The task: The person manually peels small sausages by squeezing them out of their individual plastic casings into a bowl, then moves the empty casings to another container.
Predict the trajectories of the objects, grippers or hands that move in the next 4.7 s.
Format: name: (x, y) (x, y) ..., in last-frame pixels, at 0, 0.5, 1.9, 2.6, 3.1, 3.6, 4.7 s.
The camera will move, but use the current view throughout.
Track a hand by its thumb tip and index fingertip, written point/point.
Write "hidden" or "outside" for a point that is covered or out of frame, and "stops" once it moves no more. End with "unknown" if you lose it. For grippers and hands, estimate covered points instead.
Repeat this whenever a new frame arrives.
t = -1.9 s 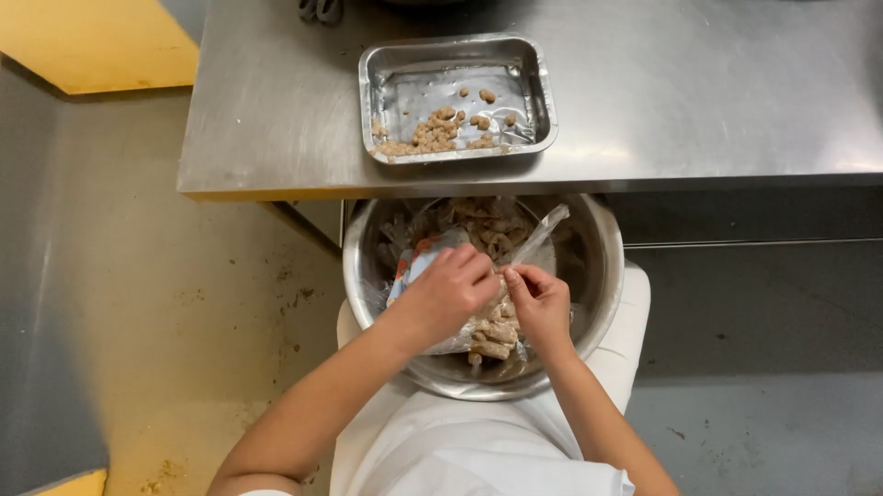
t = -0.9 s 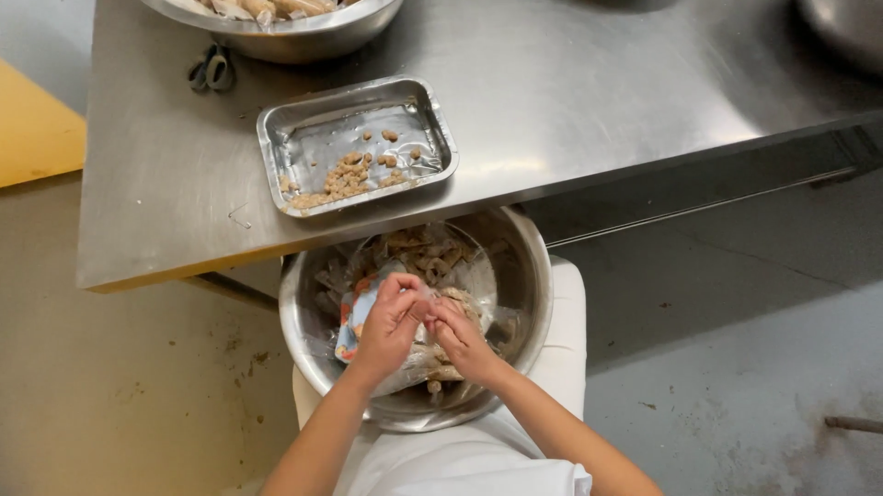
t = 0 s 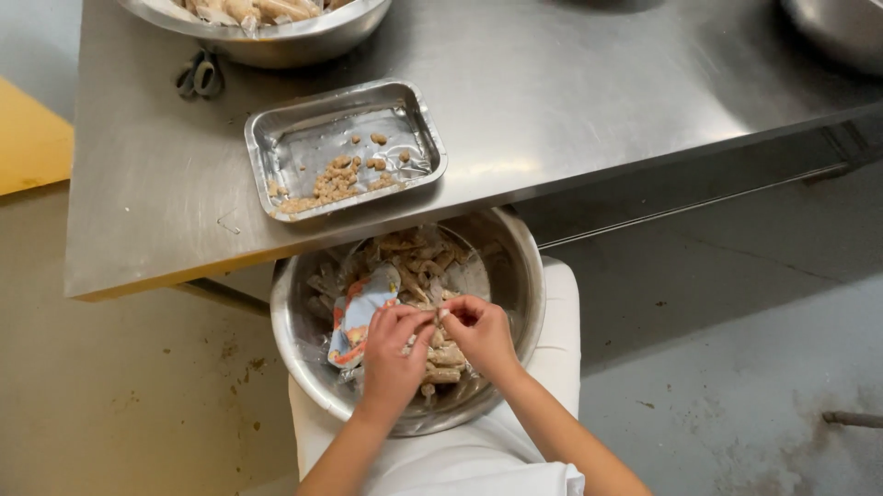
colorful printed cloth: (362, 314) (362, 314) (383, 308) (352, 291) (347, 304) stops
small sausage in clear casing: (437, 317) (429, 338) (399, 327) hidden hidden hidden hidden
small sausage in clear casing: hidden hidden hidden hidden (459, 308) (427, 320) (416, 317)
left hand: (432, 327)/(434, 316) (425, 339)/(422, 334) (382, 298)/(379, 304) (433, 301)/(436, 277) (460, 287)/(472, 284) (419, 287)/(429, 313) (401, 301)/(414, 296)
right hand: (444, 314)/(439, 314) (431, 334)/(438, 320) (407, 327)/(404, 327) (486, 335)/(496, 314) (467, 292)/(451, 290) (432, 307)/(419, 315) (427, 288)/(421, 286)

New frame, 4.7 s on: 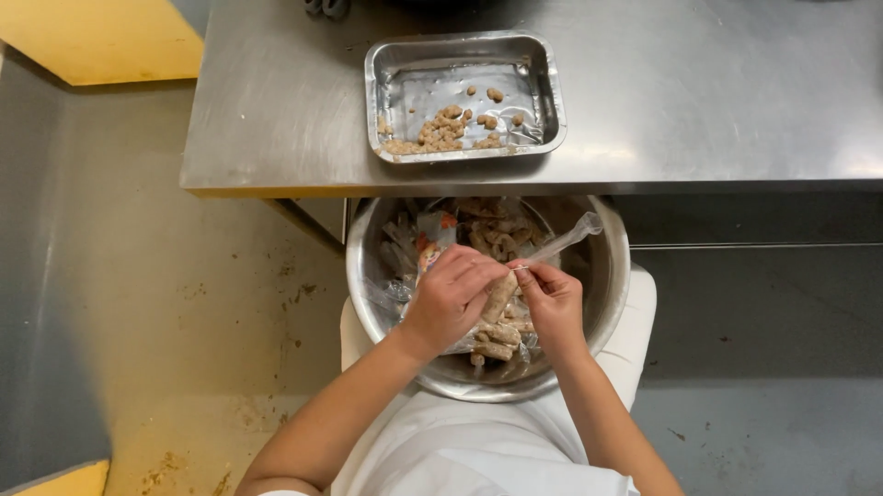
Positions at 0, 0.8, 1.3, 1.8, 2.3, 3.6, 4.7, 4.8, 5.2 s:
colorful printed cloth: (432, 242) (432, 242) (432, 242) (432, 242) (432, 242) (484, 285) (461, 285) stops
small sausage in clear casing: (501, 292) (501, 296) (506, 295) (501, 294) (492, 310) (477, 305) hidden hidden hidden
small sausage in clear casing: hidden hidden hidden hidden hidden hidden (539, 291) (545, 307) (510, 292)
left hand: (495, 273)/(510, 272) (463, 223)/(453, 200) (492, 273)/(499, 284) (498, 302)/(499, 296) (488, 314)/(486, 310) (472, 290)/(478, 301) (548, 286)/(548, 268) (561, 271)/(567, 268) (515, 274)/(512, 303)
right hand: (516, 265)/(509, 262) (502, 276)/(499, 287) (518, 274)/(511, 277) (506, 297)/(502, 294) (500, 307)/(499, 297) (475, 314)/(476, 323) (544, 269)/(543, 257) (578, 263)/(558, 244) (495, 304)/(481, 296)

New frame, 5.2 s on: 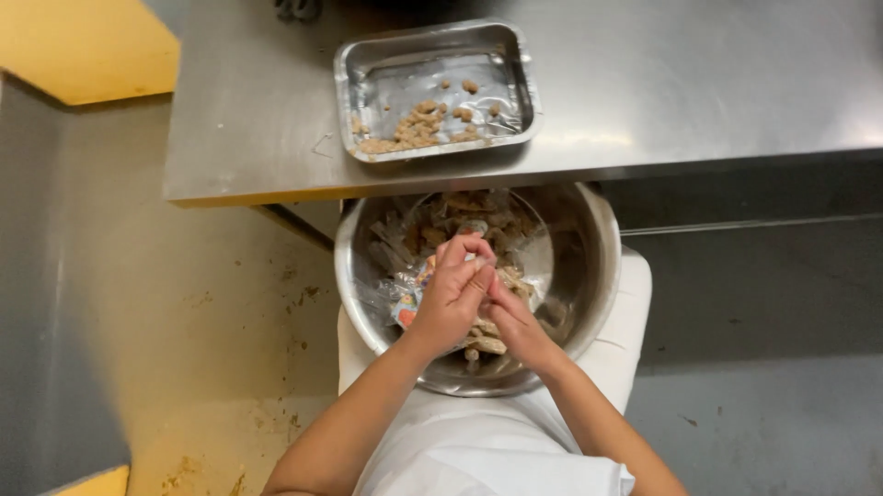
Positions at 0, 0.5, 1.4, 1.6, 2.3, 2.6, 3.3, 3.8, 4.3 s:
colorful printed cloth: (417, 287) (417, 287) (417, 287) (417, 287) (417, 287) (417, 287) (417, 287) (417, 287) (440, 294)
small sausage in clear casing: (490, 285) (476, 294) (484, 283) (488, 288) (481, 271) (477, 324) (482, 299) (478, 306) (497, 306)
left hand: (492, 267)/(491, 296) (341, 174)/(319, 146) (372, 178)/(397, 184) (310, 144)/(317, 145) (478, 264)/(484, 282) (476, 266)/(482, 279) (476, 307)/(475, 306) (474, 303)/(476, 300) (475, 279)/(477, 271)
right hand: (478, 297)/(463, 290) (480, 300)/(479, 302) (497, 276)/(489, 275) (495, 277)/(484, 282) (500, 272)/(494, 277) (483, 287)/(481, 292) (489, 296)/(487, 285) (485, 308)/(477, 298) (495, 287)/(486, 288)

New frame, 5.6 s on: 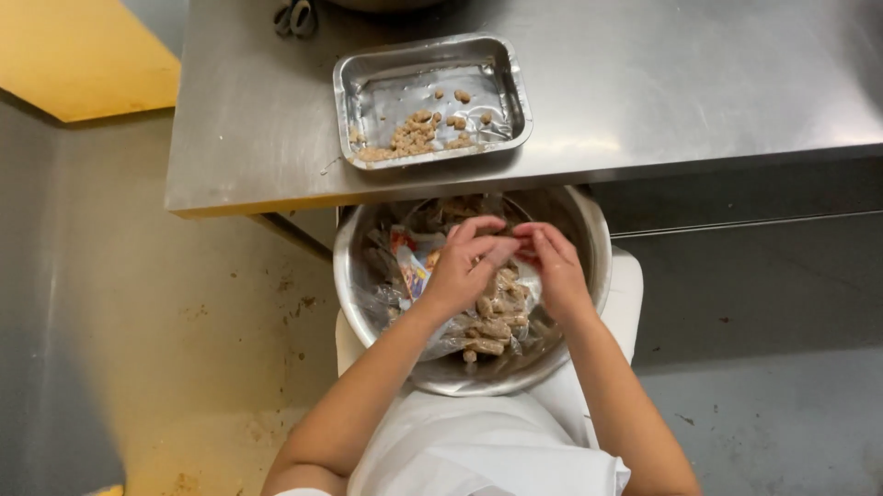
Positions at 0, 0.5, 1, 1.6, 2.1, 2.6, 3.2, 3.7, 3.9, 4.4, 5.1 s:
small bent metal pin: (331, 164) (331, 164) (333, 171) (405, 212) (485, 258) (501, 275) (307, 160) stops
small sausage in clear casing: (508, 273) (482, 293) (465, 304) (502, 271) (482, 277) (487, 274) (479, 306) (480, 283) (484, 282) (531, 288) (466, 295)
left hand: (508, 251)/(518, 247) (486, 249)/(484, 282) (340, 173)/(333, 170) (347, 199)/(347, 201) (477, 260)/(483, 258) (487, 272)/(494, 269) (474, 261)/(495, 245) (476, 285)/(478, 275) (479, 294)/(471, 290) (425, 221)/(414, 176) (473, 280)/(477, 280)
right hand: (537, 230)/(517, 229) (478, 276)/(451, 278) (464, 302)/(463, 318) (504, 258)/(498, 260) (505, 250)/(495, 252) (494, 248)/(488, 255) (480, 269)/(471, 279) (476, 285)/(465, 293) (484, 294)/(485, 306) (547, 276)/(546, 287) (472, 300)/(469, 291)

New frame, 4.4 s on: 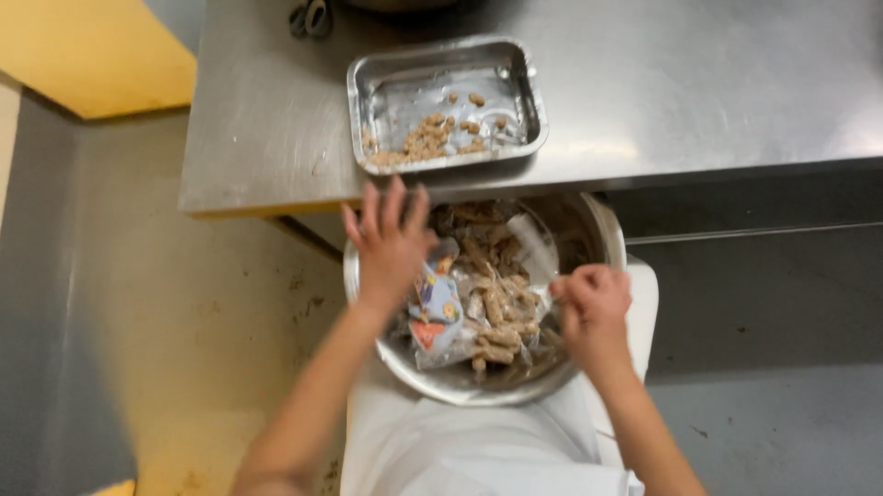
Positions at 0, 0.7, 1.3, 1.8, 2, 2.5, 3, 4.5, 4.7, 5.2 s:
colorful printed cloth: (435, 306) (435, 306) (435, 306) (435, 306) (435, 306) (476, 296) (429, 256) (424, 284) stops
small bent metal pin: (319, 163) (319, 163) (319, 163) (319, 163) (319, 163) (319, 163) (319, 163) (319, 163) (350, 184) (428, 239)
small sausage in clear casing: (544, 299) (477, 304) (486, 317) (486, 315) (485, 326) (484, 303) (469, 283) hidden hidden hidden
left hand: (437, 227)/(426, 183) (485, 289)/(489, 289) (480, 319)/(476, 319) (480, 316)/(483, 313) (478, 295)/(480, 291) (486, 296)/(479, 294) (479, 290)/(450, 243) (460, 247)/(475, 267) (345, 185)/(355, 189) (411, 233)/(425, 238)
right hand: (560, 287)/(560, 298) (483, 309)/(480, 299) (493, 317)/(495, 307) (493, 317)/(489, 313) (483, 311)/(476, 306) (482, 308)/(478, 311) (485, 266)/(473, 254) (495, 299)/(481, 311) (494, 312)/(486, 324) (501, 273)/(495, 272)

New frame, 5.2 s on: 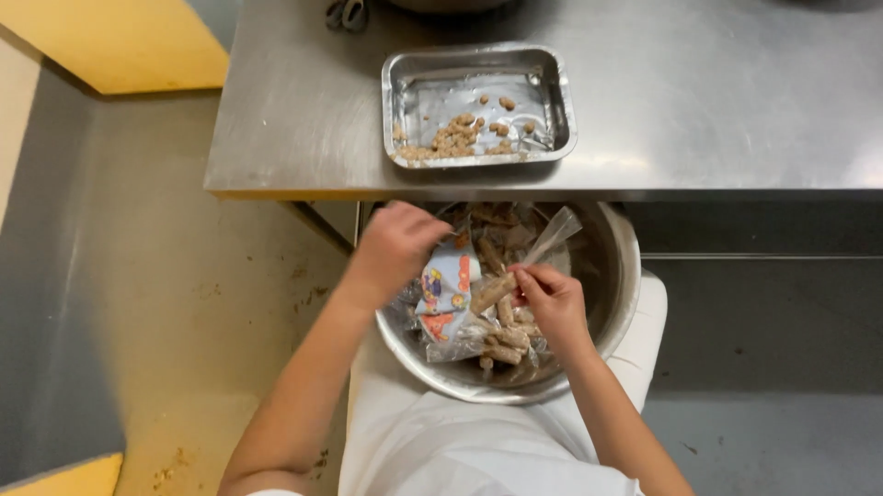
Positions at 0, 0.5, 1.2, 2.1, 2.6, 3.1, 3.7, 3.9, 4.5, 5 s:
small bent metal pin: (453, 234) (414, 200) (362, 154) stops
small sausage in clear casing: (493, 292) (516, 284) (512, 303) (510, 294) (547, 289) (492, 311) (498, 314) (499, 318) (498, 316) (511, 336)
left hand: (436, 227)/(449, 233) (507, 281)/(505, 285) (451, 201)/(475, 188) (500, 310)/(495, 306) (505, 280)/(493, 232) (492, 273)/(499, 288) (495, 318)/(498, 314) (499, 320)/(496, 316) (495, 321)/(498, 317) (497, 292)/(496, 289)
right hand: (519, 273)/(513, 272) (525, 265)/(514, 274) (524, 269)/(512, 280) (512, 312)/(512, 319) (553, 290)/(558, 302) (505, 283)/(503, 286) (503, 315)/(501, 312) (503, 318)/(499, 311) (501, 322)/(502, 310) (507, 309)/(496, 306)

